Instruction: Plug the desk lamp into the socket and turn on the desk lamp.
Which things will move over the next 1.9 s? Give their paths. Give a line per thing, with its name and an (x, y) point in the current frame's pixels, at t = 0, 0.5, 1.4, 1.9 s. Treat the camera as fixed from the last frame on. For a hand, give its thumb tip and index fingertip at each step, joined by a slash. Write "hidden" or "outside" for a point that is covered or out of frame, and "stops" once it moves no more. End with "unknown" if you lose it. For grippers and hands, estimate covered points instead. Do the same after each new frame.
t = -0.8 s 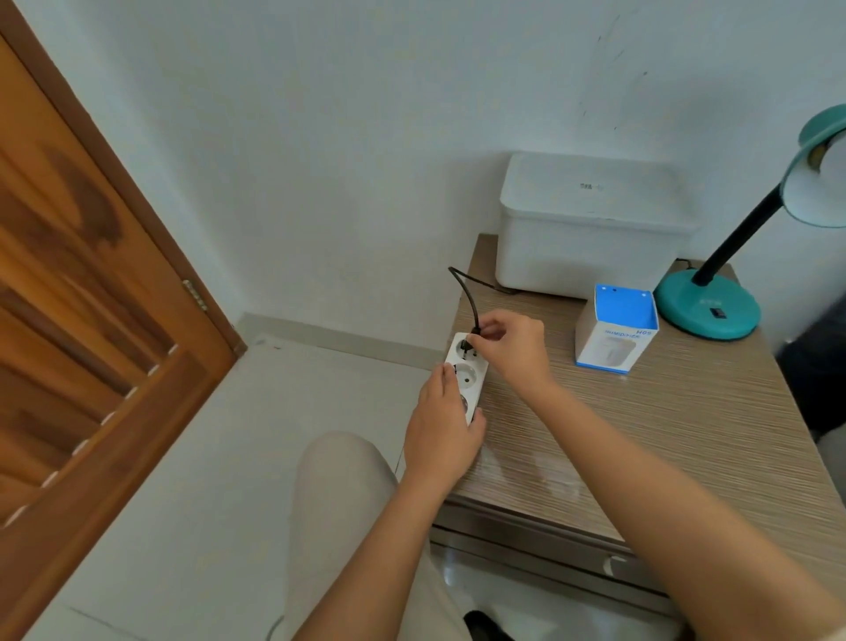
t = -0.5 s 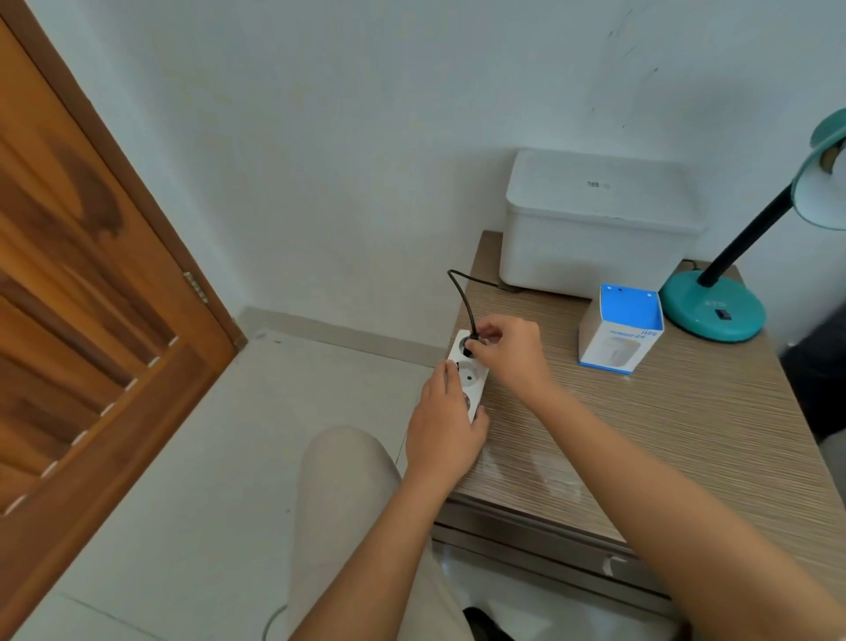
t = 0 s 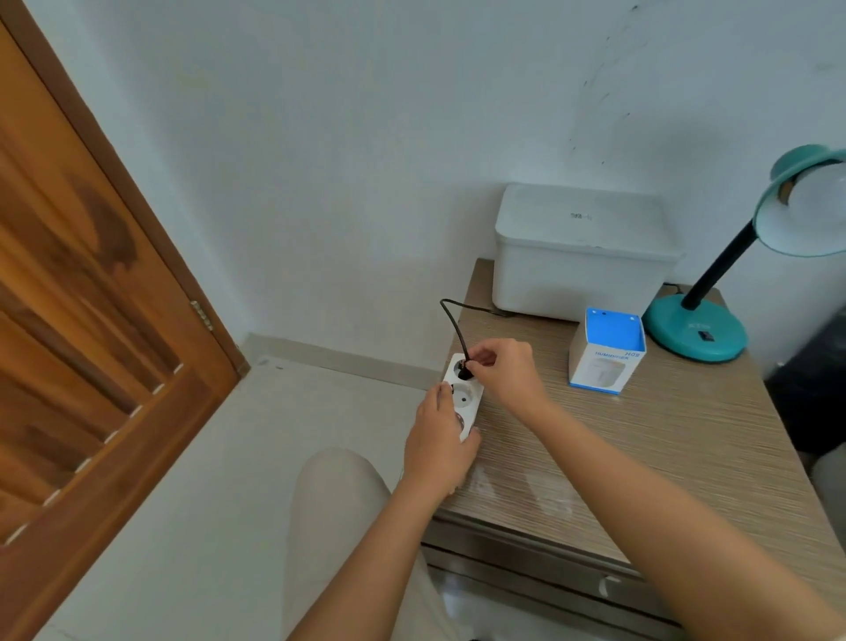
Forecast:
left hand: (476, 422)/(452, 385) (630, 279)/(599, 257) (700, 328)/(657, 299) (698, 329)/(659, 300)
right hand: (470, 362)/(466, 359) (675, 300)/(665, 295) (711, 327)/(741, 311) (712, 328)/(742, 309)

